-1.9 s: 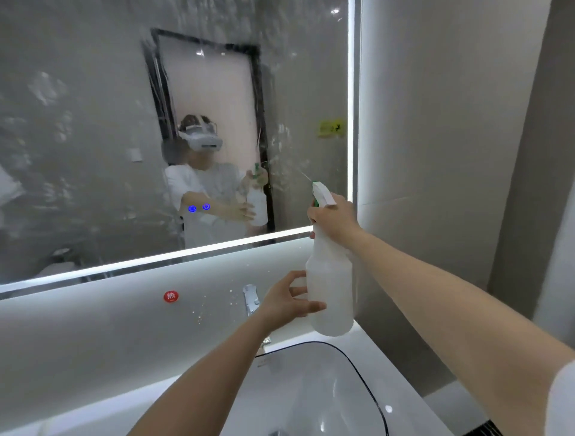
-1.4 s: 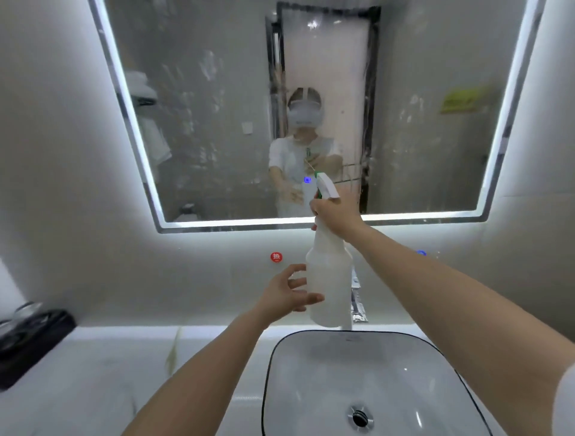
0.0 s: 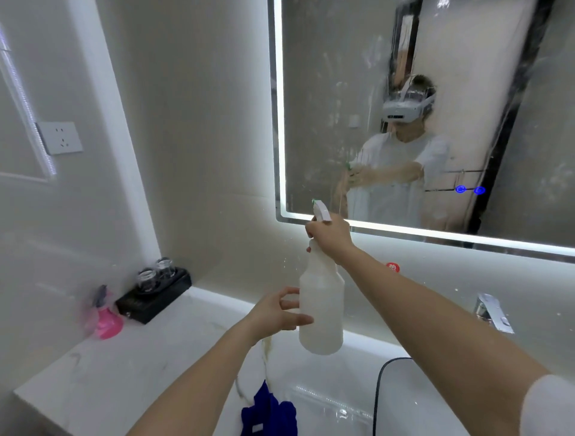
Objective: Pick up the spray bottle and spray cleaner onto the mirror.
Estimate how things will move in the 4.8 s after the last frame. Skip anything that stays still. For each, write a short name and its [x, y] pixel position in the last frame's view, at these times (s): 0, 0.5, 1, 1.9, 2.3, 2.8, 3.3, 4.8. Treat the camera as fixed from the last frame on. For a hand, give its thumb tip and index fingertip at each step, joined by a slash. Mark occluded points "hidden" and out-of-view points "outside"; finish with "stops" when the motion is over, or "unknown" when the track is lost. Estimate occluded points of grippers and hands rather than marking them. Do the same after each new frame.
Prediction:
white spray bottle with green trigger: [322, 289] [341, 282] [385, 289] [572, 321] outside outside outside [338, 317]
left hand: [312, 320]/[307, 293] [327, 314]/[321, 283] [367, 321]/[363, 292] [535, 345]/[527, 314] outside outside outside [324, 333]/[316, 306]
right hand: [311, 233]/[314, 231] [340, 227]/[342, 225] [384, 234]/[385, 226] outside outside outside outside [330, 261]/[327, 253]

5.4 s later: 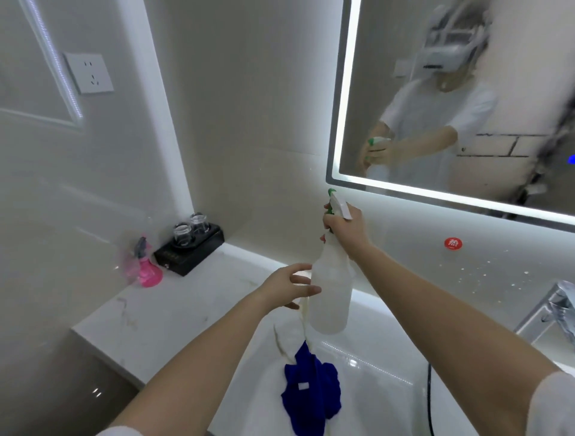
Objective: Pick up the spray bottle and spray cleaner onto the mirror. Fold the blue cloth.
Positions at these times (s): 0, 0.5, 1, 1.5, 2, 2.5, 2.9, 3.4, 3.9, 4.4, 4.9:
white spray bottle with green trigger: [332, 273] [224, 280] [167, 301] [146, 263] [120, 280] [115, 286] stops
left hand: [320, 287]/[313, 265] [218, 286]/[211, 268] [163, 288]/[157, 276] [141, 253]/[134, 241] [112, 274]/[105, 267] [106, 280]/[93, 274] [106, 285]/[93, 281] [139, 294]/[137, 285] [269, 289]/[267, 273] [396, 347]/[396, 327] [331, 363]/[334, 346]
right hand: [328, 223]/[325, 212] [199, 249]/[193, 236] [136, 269]/[128, 260] [118, 232]/[124, 233] [109, 281]/[116, 261] [109, 299]/[126, 274] [111, 296]/[131, 276] [138, 277]/[158, 263] [279, 276]/[299, 263] [407, 346]/[433, 329] [339, 363]/[357, 344]

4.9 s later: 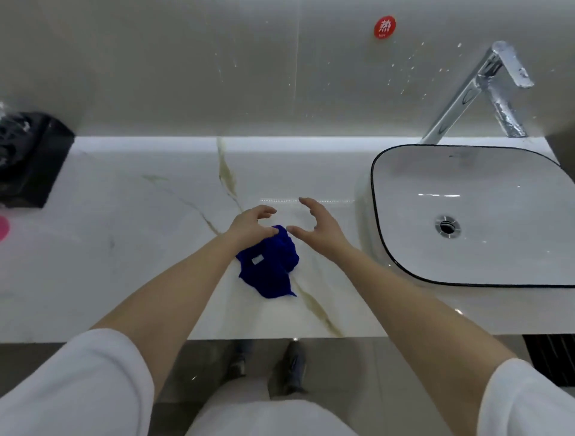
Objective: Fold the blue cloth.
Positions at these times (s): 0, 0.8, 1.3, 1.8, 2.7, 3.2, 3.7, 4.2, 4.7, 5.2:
blue cloth: [269, 263] [270, 258] [276, 185] [286, 141] [251, 217] [245, 197] [266, 98] outside outside [238, 149]
left hand: [278, 229]/[276, 210] [258, 242]/[259, 233] [257, 156]/[260, 153] [214, 66]/[217, 35] [194, 170]/[193, 150] [212, 112]/[204, 103] outside unknown
right hand: [287, 226]/[300, 198] [280, 226]/[274, 223] [292, 139]/[286, 136] [333, 29]/[321, 27] [273, 161]/[267, 169] [249, 188]/[248, 181] [356, 9]/[351, 1] unknown

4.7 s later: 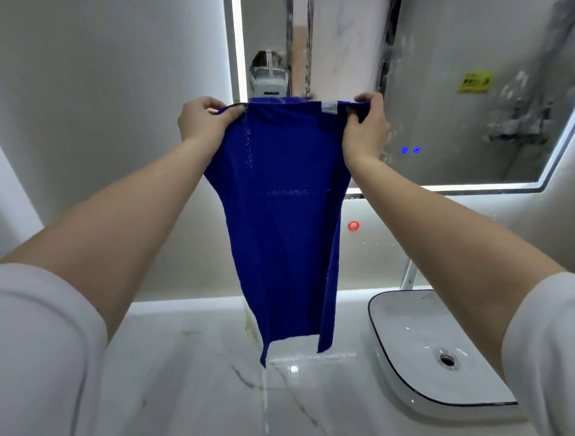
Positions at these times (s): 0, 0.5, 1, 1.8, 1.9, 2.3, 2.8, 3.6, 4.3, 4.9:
blue cloth: [284, 216] [281, 295] [287, 349] [287, 356] [287, 359] [285, 365] [284, 343] [291, 298] [285, 287] [285, 295]
left hand: [243, 102]/[228, 105] [250, 219]/[243, 221] [267, 318]/[262, 320] [254, 336]/[249, 342] [257, 326]/[249, 327] [259, 324]/[258, 326] [229, 303]/[233, 302] [198, 227]/[182, 226] [217, 258]/[226, 255] [214, 254]/[219, 257]
right hand: [358, 113]/[357, 101] [329, 217]/[328, 213] [330, 318]/[321, 312] [321, 335]/[318, 333] [315, 323]/[318, 322] [308, 328]/[307, 327] [334, 304]/[325, 296] [374, 222]/[367, 215] [345, 256]/[336, 254] [350, 250]/[342, 251]

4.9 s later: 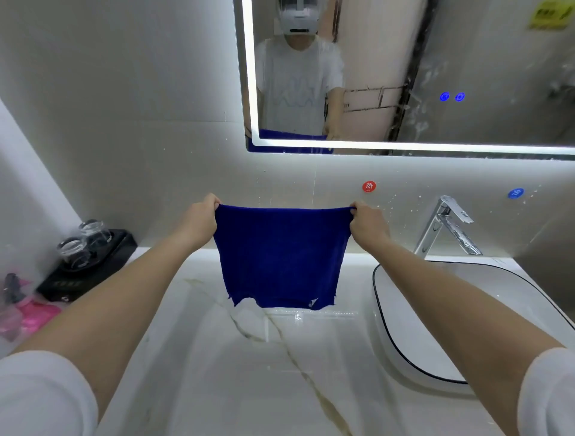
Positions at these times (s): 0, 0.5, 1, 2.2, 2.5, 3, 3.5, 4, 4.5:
blue cloth: [282, 255] [278, 280] [278, 354] [275, 327] stops
left hand: [208, 206]/[214, 210] [208, 271]/[217, 271] [211, 405]/[218, 401] [232, 301]/[236, 296] [267, 320]/[261, 303] [273, 333]/[264, 312] [273, 329]/[264, 310] [278, 312]/[277, 297] [277, 310]/[271, 308]
right hand: [360, 213]/[351, 213] [355, 265]/[343, 264] [355, 369]/[345, 369] [318, 308]/[319, 298] [294, 320]/[293, 304] [289, 331]/[290, 312] [290, 331]/[290, 314] [297, 355]/[301, 345] [281, 349]/[286, 336]

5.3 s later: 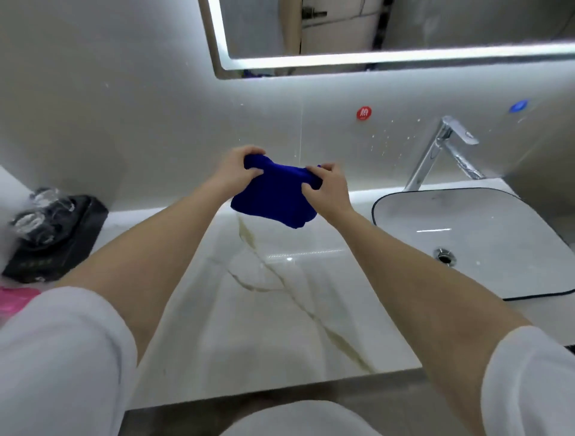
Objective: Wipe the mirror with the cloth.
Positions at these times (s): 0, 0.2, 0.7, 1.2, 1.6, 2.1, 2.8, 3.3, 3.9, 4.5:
blue cloth: [277, 191] [276, 141] outside outside outside outside outside outside outside outside
left hand: [259, 171]/[266, 153] [245, 104]/[243, 95] outside outside outside outside outside outside outside unknown
right hand: [310, 184]/[306, 169] [317, 124]/[313, 120] outside outside outside outside outside outside outside unknown

